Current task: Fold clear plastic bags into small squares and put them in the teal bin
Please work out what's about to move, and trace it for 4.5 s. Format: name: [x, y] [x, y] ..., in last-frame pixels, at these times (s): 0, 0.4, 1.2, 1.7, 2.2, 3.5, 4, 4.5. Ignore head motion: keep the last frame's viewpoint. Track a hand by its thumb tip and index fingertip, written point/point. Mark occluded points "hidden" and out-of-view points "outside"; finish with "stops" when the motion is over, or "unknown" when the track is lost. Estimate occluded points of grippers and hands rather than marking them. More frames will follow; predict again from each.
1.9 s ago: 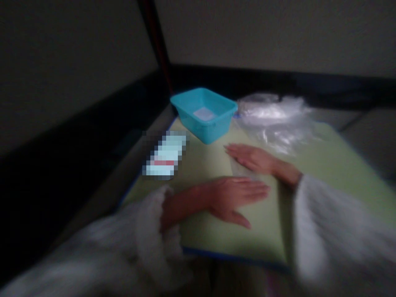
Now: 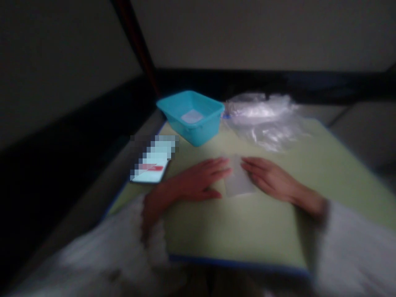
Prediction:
folded clear plastic bag: [237, 176] [239, 176] [239, 173] [239, 174] [238, 171] [239, 177] [241, 171] [240, 167]
left hand: [220, 200]/[231, 172] [221, 197]/[233, 175] [232, 197]/[230, 198] [231, 201]/[235, 193] [231, 193]/[229, 190] [230, 194]/[231, 187] [228, 182]/[231, 167] [227, 174]/[223, 151]
right hand: [251, 178]/[240, 168] [257, 190]/[250, 189] [258, 194]/[261, 199] [256, 191]/[261, 197] [257, 189]/[258, 197] [255, 193]/[242, 185] [253, 174]/[256, 184] [247, 165]/[249, 160]

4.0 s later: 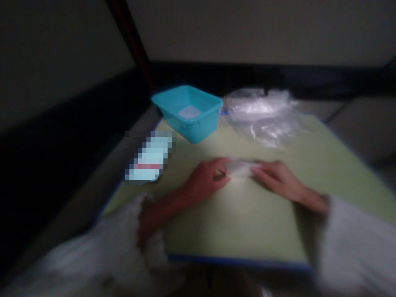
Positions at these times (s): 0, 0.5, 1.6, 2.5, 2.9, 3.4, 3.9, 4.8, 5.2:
left hand: [227, 179]/[230, 164] [226, 171]/[221, 148] [225, 169]/[221, 147] [235, 189]/[236, 165] [235, 189]/[237, 166] [233, 186]/[236, 165] [230, 181]/[233, 160] [228, 177]/[233, 168] [231, 168]/[225, 169]
right hand: [252, 171]/[255, 181] [246, 162]/[247, 157] [230, 194]/[232, 164] [234, 195]/[235, 162] [235, 195]/[233, 161] [240, 194]/[237, 161] [250, 181]/[244, 171] [255, 176]/[252, 180] [253, 169]/[257, 167]

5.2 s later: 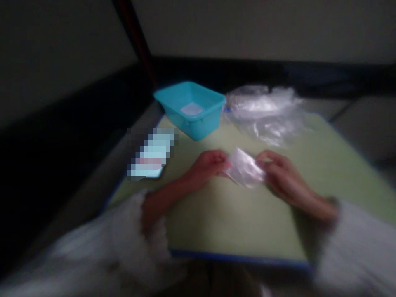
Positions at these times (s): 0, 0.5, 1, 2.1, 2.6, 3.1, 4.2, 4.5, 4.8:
folded clear plastic bag: [244, 167] [242, 169] [244, 169] [241, 167] [239, 171] [235, 158] [230, 120] [230, 135] [233, 147]
teal plastic bin: [191, 110] [191, 110] [191, 110] [191, 110] [191, 110] [192, 110] [233, 132] [242, 140] [245, 143]
left hand: [234, 166]/[227, 166] [233, 167]/[228, 170] [234, 170]/[229, 173] [232, 162]/[229, 165] [230, 163]/[224, 168] [182, 118]/[183, 130] [199, 138]/[199, 142] [206, 145]/[203, 148] [211, 147]/[208, 150]
right hand: [257, 167]/[260, 165] [254, 166]/[262, 157] [255, 161]/[261, 155] [247, 165]/[249, 165] [242, 169]/[244, 167] [239, 156]/[240, 155] [255, 111]/[248, 105] [242, 133]/[233, 139] [232, 147]/[227, 152]

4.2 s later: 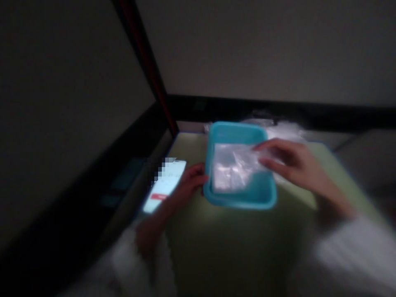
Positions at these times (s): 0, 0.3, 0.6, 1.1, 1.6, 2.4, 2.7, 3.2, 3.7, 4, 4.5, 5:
folded clear plastic bag: [238, 166] [238, 178] [240, 185] [240, 185] [240, 184] [238, 183] [237, 183] [236, 180] [235, 179] [234, 178] [234, 177] [230, 173]
teal plastic bin: [240, 166] [248, 176] [252, 180] [251, 180] [251, 179] [251, 179] [250, 177] [248, 175] [247, 175] [246, 174] [246, 173] [240, 166]
left hand: [210, 178]/[209, 178] [217, 187]/[213, 186] [220, 190]/[218, 188] stops
right hand: [262, 161]/[256, 155] [249, 179]/[241, 183] [239, 185]/[235, 190] [237, 187]/[230, 191] [239, 179]/[231, 181] [244, 189]/[235, 193] [248, 194]/[234, 202] [252, 194]/[239, 200] [251, 194]/[238, 198] [251, 193]/[237, 199] [253, 192]/[241, 197] [249, 180]/[243, 186]

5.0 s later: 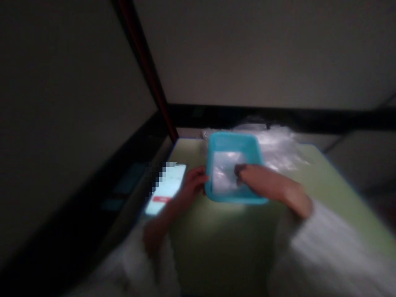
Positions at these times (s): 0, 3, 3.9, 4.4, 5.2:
folded clear plastic bag: [227, 175] [197, 149] stops
teal plastic bin: [236, 167] [197, 146] stops
clear plastic bag: hidden hidden [269, 161] [257, 162] [242, 187]
left hand: [210, 178]/[208, 177] [191, 160]/[187, 161] [242, 178]/[247, 170] [242, 182]/[249, 173] [231, 210]/[242, 203]
right hand: [245, 180]/[239, 187] outside [255, 174]/[257, 162] [255, 182]/[250, 171] [265, 196]/[254, 181]

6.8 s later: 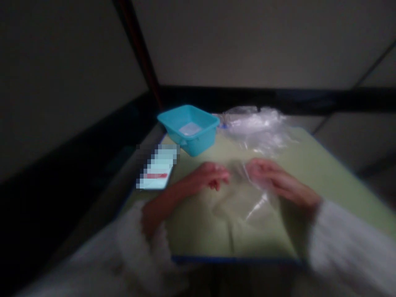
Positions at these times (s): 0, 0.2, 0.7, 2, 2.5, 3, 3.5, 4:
clear plastic bag: [243, 190] [246, 189] [238, 174] [236, 172] [238, 175] [240, 183] stops
left hand: [230, 177]/[228, 182] [225, 165]/[222, 171] [220, 154]/[221, 156] [228, 183]/[235, 176] [230, 189]/[238, 178] [226, 175]/[232, 170] [229, 183]/[228, 165] [228, 180]/[226, 162]
right hand: [252, 175]/[250, 171] [254, 182]/[247, 168] [255, 158]/[257, 160] [252, 180]/[243, 182] [255, 185]/[269, 191] [250, 174]/[241, 175] [250, 173]/[246, 160] [235, 178]/[231, 159]

